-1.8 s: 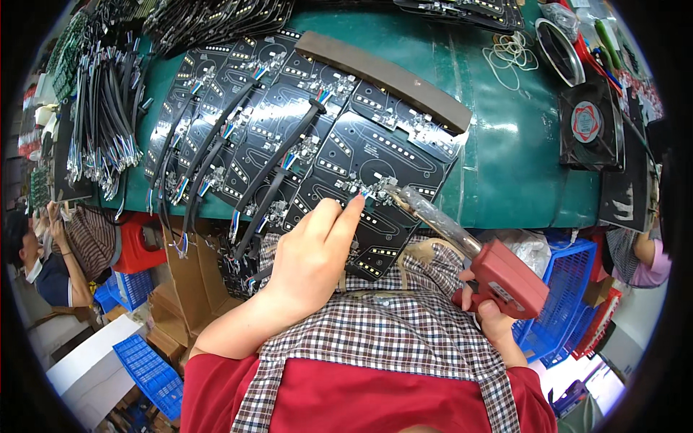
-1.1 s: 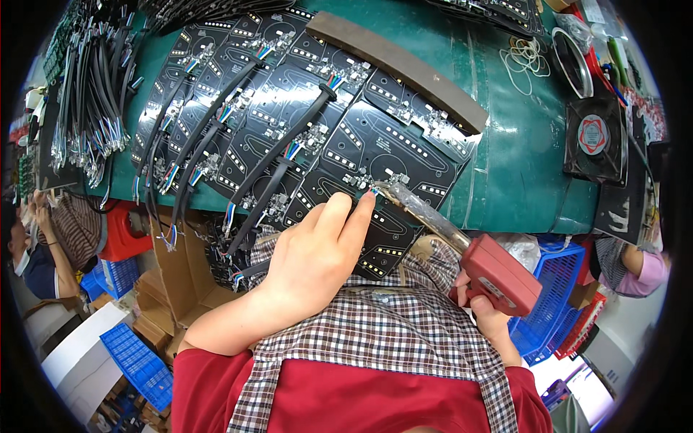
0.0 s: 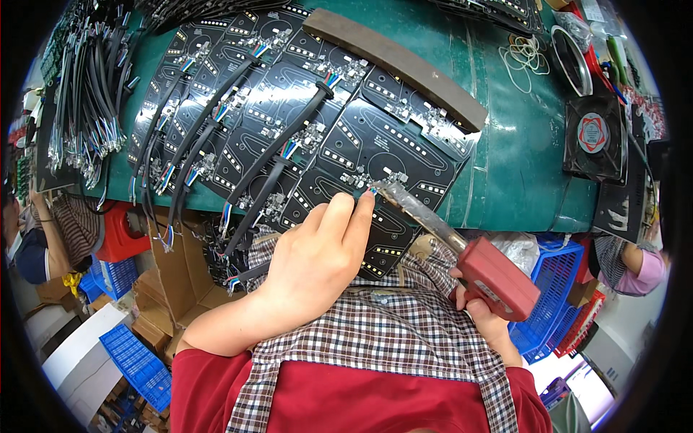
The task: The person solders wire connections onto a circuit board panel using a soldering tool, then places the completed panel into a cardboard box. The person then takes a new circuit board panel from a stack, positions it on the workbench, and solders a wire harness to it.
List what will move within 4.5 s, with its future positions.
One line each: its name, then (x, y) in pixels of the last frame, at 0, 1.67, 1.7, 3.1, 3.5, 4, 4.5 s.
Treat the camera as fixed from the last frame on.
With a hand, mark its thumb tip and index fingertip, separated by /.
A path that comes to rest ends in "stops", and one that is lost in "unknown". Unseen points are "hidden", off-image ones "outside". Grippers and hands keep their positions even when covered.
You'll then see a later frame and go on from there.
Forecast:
red soldering gun: (484, 270) (482, 273) (482, 274) (483, 277) (479, 279) (528, 246) (551, 237)
black sleeved wire harness: (307, 247) (328, 251) (328, 251) (331, 253) (331, 250) (330, 257) (329, 264)
left hand: (343, 237)/(362, 195) (354, 237)/(367, 197) (355, 237)/(368, 197) (359, 237)/(375, 202) (356, 233)/(380, 196) (376, 235)/(379, 197) (139, 29)/(132, 30)
right hand: (458, 305)/(465, 264) (451, 305)/(464, 267) (451, 305)/(464, 270) (450, 305)/(461, 275) (449, 305)/(460, 274) (513, 274)/(511, 237) (535, 262)/(541, 229)

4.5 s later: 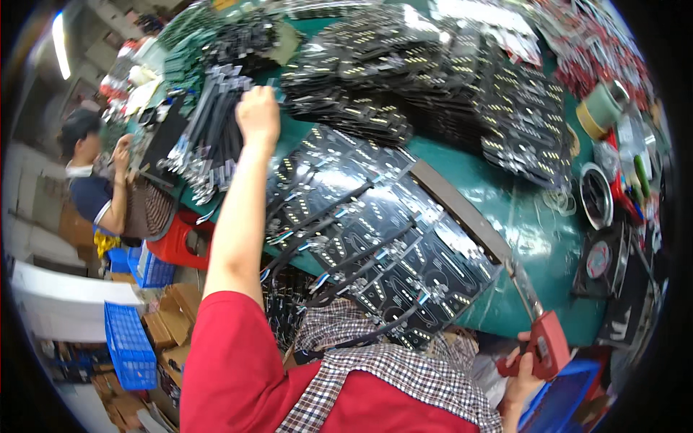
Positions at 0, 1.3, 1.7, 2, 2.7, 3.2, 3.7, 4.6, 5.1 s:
red soldering gun: (545, 338) (560, 318) (562, 319) (560, 320) (560, 320) (560, 318) (556, 321) (555, 321) (545, 326)
black sleeved wire harness: hidden (274, 148) (274, 148) (274, 148) (274, 148) (274, 148) (273, 150) (366, 271) (411, 284)
left hand: (273, 99)/(267, 97) (185, 92)/(199, 84) (196, 90)/(205, 88) (220, 79)/(229, 79) (210, 67)/(190, 55) (184, 143)/(180, 138) (282, 148)/(277, 147) (407, 253)/(410, 255) (417, 255)/(430, 260)
right hand: (527, 355)/(539, 332) (543, 335)/(556, 313) (545, 335)/(558, 313) (543, 337)/(557, 317) (544, 335)/(557, 316) (542, 335)/(553, 315) (539, 336)/(549, 320) (538, 339)/(553, 314) (528, 346)/(540, 318)

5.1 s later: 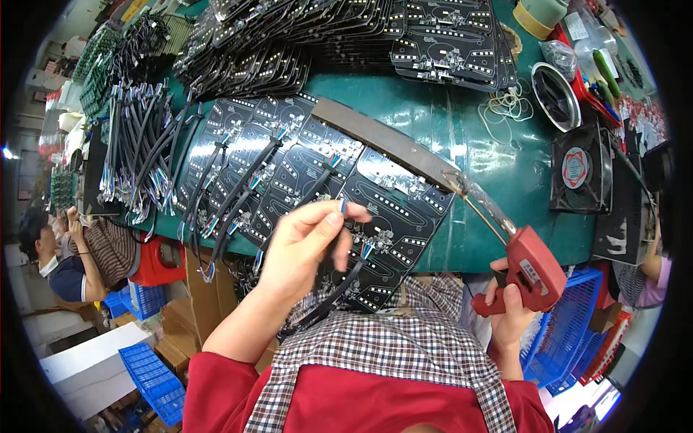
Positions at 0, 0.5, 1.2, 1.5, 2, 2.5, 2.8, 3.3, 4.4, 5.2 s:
red soldering gun: (527, 260) (532, 260) (530, 257) (530, 254) (507, 256) (504, 250) (503, 250) (502, 258) (500, 265) (497, 269)
black sleeved wire harness: (325, 249) (358, 231) (308, 232) (333, 231) (350, 239) (351, 240) (350, 240) (352, 241) (362, 247) (363, 248)
left hand: (336, 210)/(357, 211) (360, 216)/(372, 201) (334, 219)/(343, 197) (371, 200)/(379, 186) (378, 221)/(393, 197) (381, 229)/(392, 196) (381, 226)/(393, 196) (377, 222)/(393, 199) (377, 231)/(393, 196) (383, 229)/(393, 197)
right hand: (510, 288)/(519, 250) (515, 286)/(523, 247) (512, 284)/(521, 246) (512, 281)/(516, 242) (492, 290)/(489, 250) (487, 284)/(480, 254) (486, 284)/(480, 263) (485, 288)/(487, 253) (478, 293)/(486, 256) (471, 297)/(483, 258)

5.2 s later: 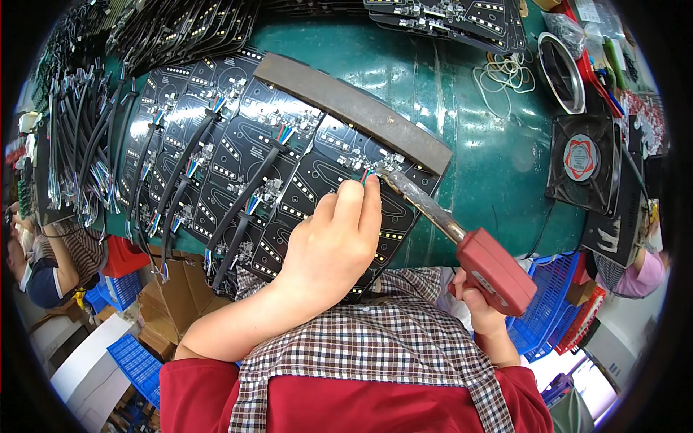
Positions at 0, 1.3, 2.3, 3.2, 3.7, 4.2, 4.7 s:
red soldering gun: (485, 262) (481, 264) (554, 280) (559, 296) (555, 294) (550, 283) (555, 283)
batch of black circuit board panels with cables: (271, 167) (271, 167) (271, 167) (240, 174) (239, 144) (235, 128) (220, 146)
long gray metal bar: (357, 106) (357, 106) (409, 105) (423, 79) stops
black sleeved wire harness: (330, 238) (331, 239) (329, 240) (278, 223) (269, 202) (227, 158) (213, 178)
left hand: (353, 218)/(366, 180) (355, 222)/(375, 181) (388, 111)/(403, 91) (267, 276)/(279, 256) (225, 254)/(213, 220) (197, 214)/(160, 183) (168, 234)/(154, 206)
right hand: (455, 294)/(469, 246) (447, 291)/(464, 252) (543, 296)/(549, 269) (546, 308)/(555, 281) (542, 305)/(551, 279) (535, 298)/(544, 269) (537, 298)/(549, 267)

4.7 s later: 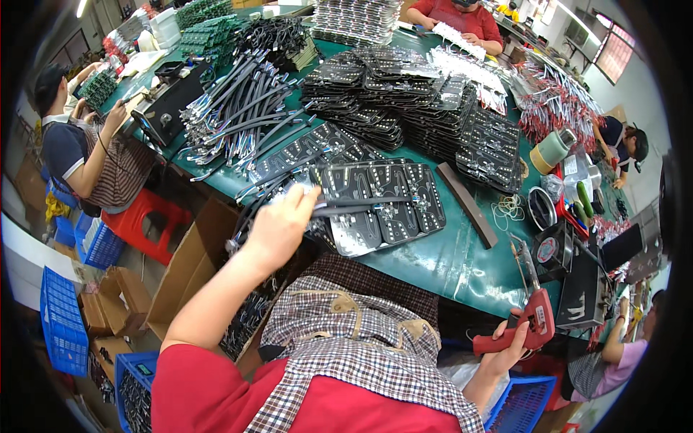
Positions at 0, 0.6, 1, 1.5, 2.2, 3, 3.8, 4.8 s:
red soldering gun: (537, 314) (539, 308) (543, 290) (514, 262) (509, 243) (491, 254) (541, 297) (528, 281)
batch of black circuit board panels with cables: (355, 193) (334, 184) (318, 209) (239, 327) (230, 305) (243, 299) hidden hidden
black sleeved wire harness: (357, 201) (304, 194) (305, 240) hidden hidden hidden hidden hidden
left hand: (298, 214)/(314, 188) (267, 205)/(259, 172) (279, 272)/(253, 226) (201, 363)/(202, 356) (188, 316)/(192, 320) (224, 311)/(225, 314) (331, 80)/(329, 75) (372, 70)/(365, 65)
right hand: (527, 324)/(531, 309) (531, 316)/(535, 301) (540, 290)/(541, 277) (505, 263)/(503, 250) (493, 251)/(498, 238) (473, 248)/(476, 235) (538, 307)/(531, 294) (527, 292)/(517, 282)

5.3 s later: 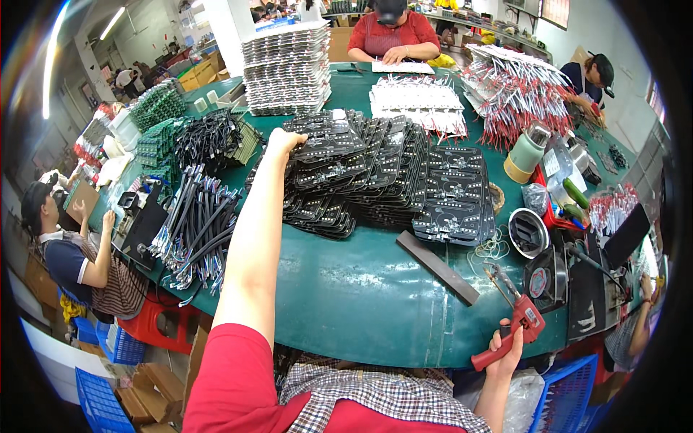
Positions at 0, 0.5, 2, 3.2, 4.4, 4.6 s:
batch of bare black circuit board panels: (325, 134) (327, 133) (327, 135) (321, 118) (329, 140) (332, 140)
left hand: (307, 137)/(293, 138) (311, 138)/(296, 141) (311, 145)/(300, 145) (308, 127)/(296, 113) (312, 143)/(299, 137) (314, 144)/(302, 140)

